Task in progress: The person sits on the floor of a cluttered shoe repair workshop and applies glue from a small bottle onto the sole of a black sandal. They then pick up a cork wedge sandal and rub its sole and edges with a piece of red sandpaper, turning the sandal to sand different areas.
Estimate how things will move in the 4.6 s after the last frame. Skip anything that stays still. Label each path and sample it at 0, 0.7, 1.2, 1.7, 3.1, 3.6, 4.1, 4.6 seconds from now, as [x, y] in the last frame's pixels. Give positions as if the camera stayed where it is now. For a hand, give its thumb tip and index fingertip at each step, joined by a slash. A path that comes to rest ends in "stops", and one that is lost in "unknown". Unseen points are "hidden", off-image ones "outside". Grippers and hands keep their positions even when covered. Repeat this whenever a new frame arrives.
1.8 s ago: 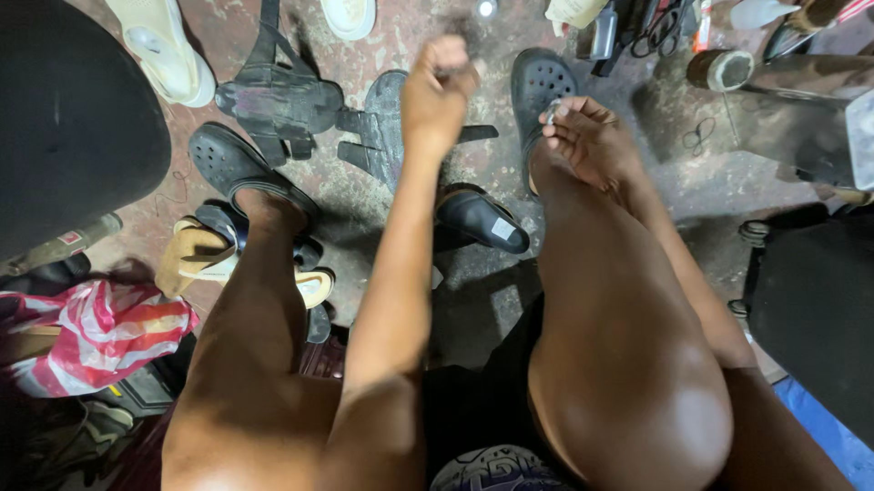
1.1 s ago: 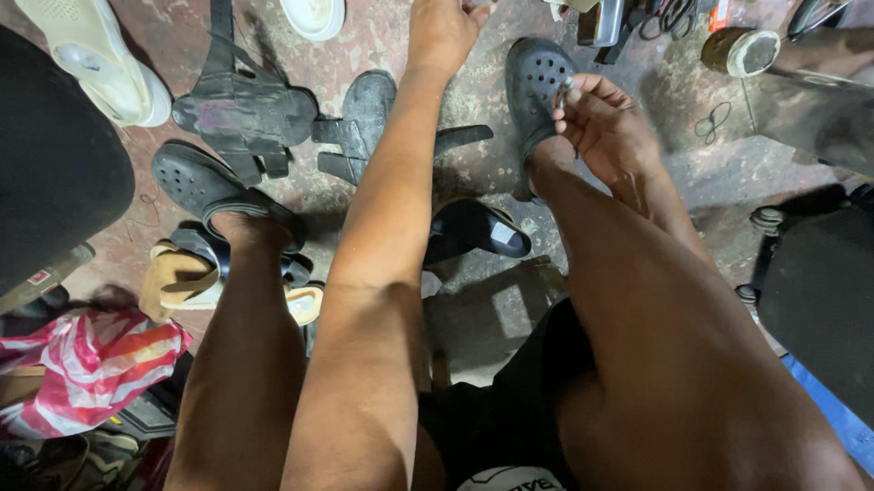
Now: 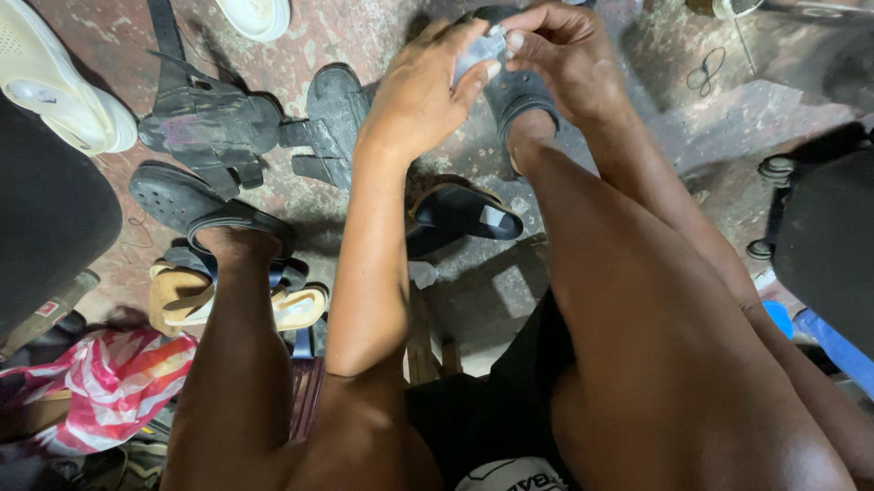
small clear plastic bottle: [479, 53] [449, 57] [430, 100] [418, 114] hidden hidden [365, 50] hidden
black strapped sandal with purple-marked sole: [210, 127] [210, 127] [210, 127] [210, 127] [210, 127] [210, 127] [109, 178] outside
small white applicator wad: [497, 31] [485, 43] [464, 83] [450, 97] [494, 65] [495, 54] [571, 121] outside
left hand: [491, 69]/[478, 17] [466, 78]/[461, 50] [438, 119]/[439, 73] [423, 129]/[424, 84] [262, 81]/[282, 88] [227, 181]/[244, 178] [106, 252]/[106, 232] outside
right hand: [513, 35]/[507, 27] [494, 50]/[481, 34] [470, 85]/[457, 75] [456, 96]/[444, 86] [503, 59]/[503, 61] [506, 55]/[506, 63] [578, 125]/[574, 108] outside

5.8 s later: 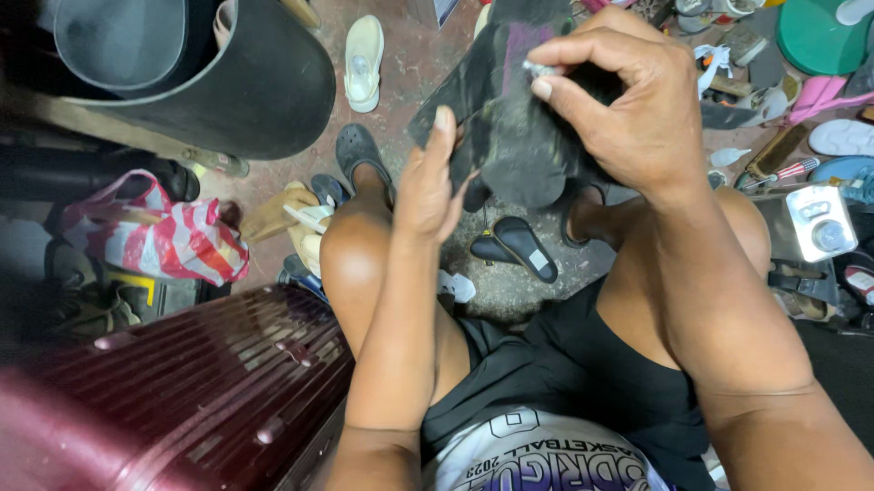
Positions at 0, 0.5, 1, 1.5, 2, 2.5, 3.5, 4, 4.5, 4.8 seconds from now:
black strapped sandal with purple-marked sole: [522, 116] [545, 145] [532, 108] [536, 118] [523, 123] [493, 123] [457, 157] [446, 112] [438, 136] [426, 126]
small white applicator wad: [538, 68] [513, 62] [489, 94] [494, 36] [484, 34] [462, 44] [417, 83] [395, 183] [437, 123] [414, 205]
left hand: [440, 113]/[478, 112] [451, 118]/[514, 107] [440, 113]/[503, 91] [424, 101]/[491, 79] [412, 98]/[490, 76] [386, 99]/[450, 62] [346, 93]/[424, 53] [328, 97]/[391, 72] [346, 113]/[378, 81] [341, 105]/[371, 84]
right hand: [547, 84]/[544, 61] [530, 82]/[528, 71] [518, 88]/[508, 90] [517, 62]/[501, 65] [504, 53]/[492, 50] [479, 62]/[481, 54] [435, 110]/[431, 109] [410, 178]/[410, 175] [442, 136]/[440, 133] [434, 197]/[426, 194]

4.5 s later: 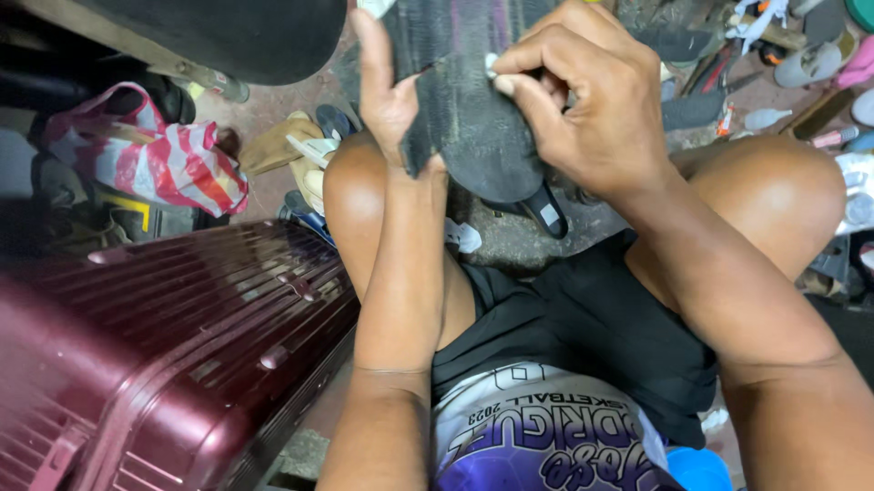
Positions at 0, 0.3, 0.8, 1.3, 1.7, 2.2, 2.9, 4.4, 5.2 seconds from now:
black strapped sandal with purple-marked sole: [478, 82] [465, 68] [456, 81] [438, 76] [453, 81] [428, 73] [456, 78] [517, 125] [368, 75]
small white applicator wad: [492, 64] [449, 161] [508, 112] [491, 105] [500, 47] [478, 115] [512, 46] outside [449, 202]
left hand: [377, 44]/[418, 5] [369, 33]/[407, 9] [350, 43]/[377, 5] [335, 34]/outside [334, 21]/outside [306, 27]/outside [345, 17]/outside [473, 27]/outside [290, 22]/outside
right hand: [495, 81]/[494, 77] [473, 154]/[465, 150] [509, 129]/[506, 123] [504, 119]/[503, 109] [523, 64]/[524, 62] [495, 131]/[498, 125] [524, 71]/[526, 69] outside [461, 192]/[458, 192]

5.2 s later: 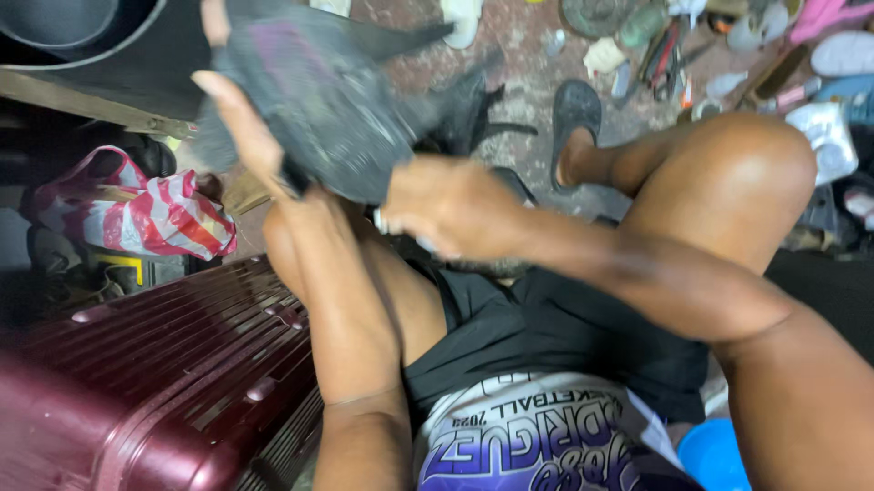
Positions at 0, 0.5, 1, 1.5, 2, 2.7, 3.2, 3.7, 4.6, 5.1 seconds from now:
black strapped sandal with purple-marked sole: [317, 106] [387, 58] [404, 77] stops
left hand: [203, 75]/[228, 2] [307, 53]/[279, 62] [271, 137]/[278, 136] [315, 196]/[335, 175] [335, 262]/[357, 260] [361, 274]/[382, 271] [366, 267]/[387, 264] [370, 267]/[390, 265] [385, 291]/[403, 291] [387, 310]/[404, 309]

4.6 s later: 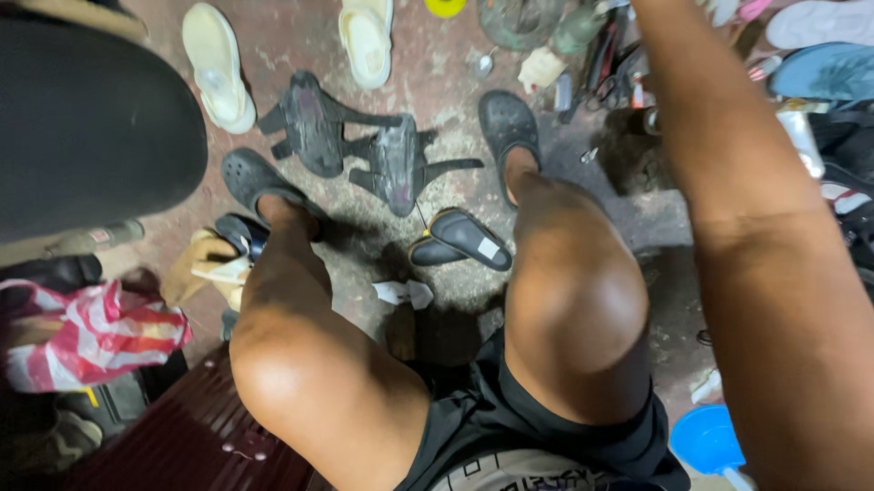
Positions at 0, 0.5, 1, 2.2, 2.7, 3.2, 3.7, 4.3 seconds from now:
small clear plastic bottle: [481, 65] [481, 65] hidden [341, 303] [351, 334] [366, 346] [389, 327] [374, 326]
left hand: [352, 365]/[371, 357] [359, 381]/[377, 374] [368, 392]/[384, 385] outside [334, 346]/[345, 304] [342, 354]/[369, 321] [356, 343]/[381, 313] [363, 296]/[390, 291]

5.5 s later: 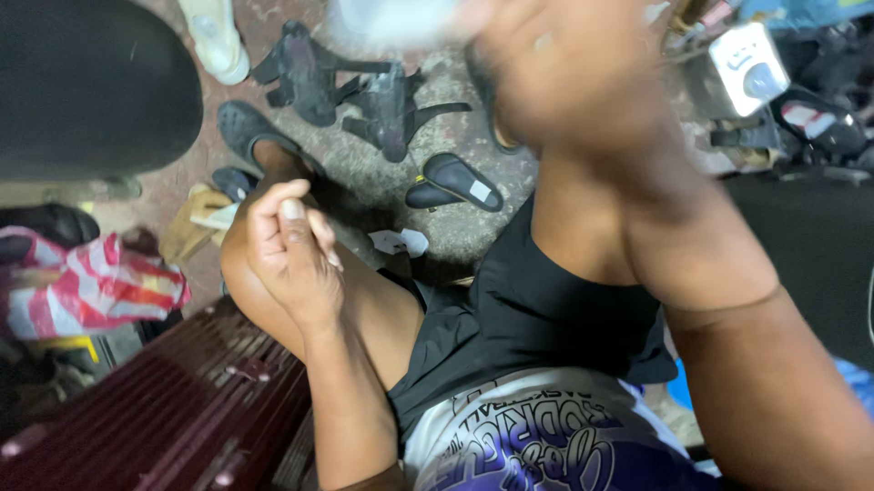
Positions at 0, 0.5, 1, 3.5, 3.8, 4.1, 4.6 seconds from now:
small clear plastic bottle: [393, 16] [464, 15] outside [441, 28] [441, 28] hidden hidden
tan cork wedge sandal: [188, 225] [188, 225] [188, 225] [112, 181] [96, 103] [210, 54] [289, 112]
piece of red sandpaper: hidden hidden hidden hidden hidden outside [360, 128]
left hand: [290, 204]/[301, 191] [339, 209]/[356, 201] [390, 219]/[384, 202] [107, 174]/[98, 183] [7, 88]/outside [45, 58]/outside [214, 59]/outside
right hand: [503, 49]/[509, 45] [485, 32]/[489, 18] [471, 33]/[482, 24] [655, 110]/[657, 110] unknown

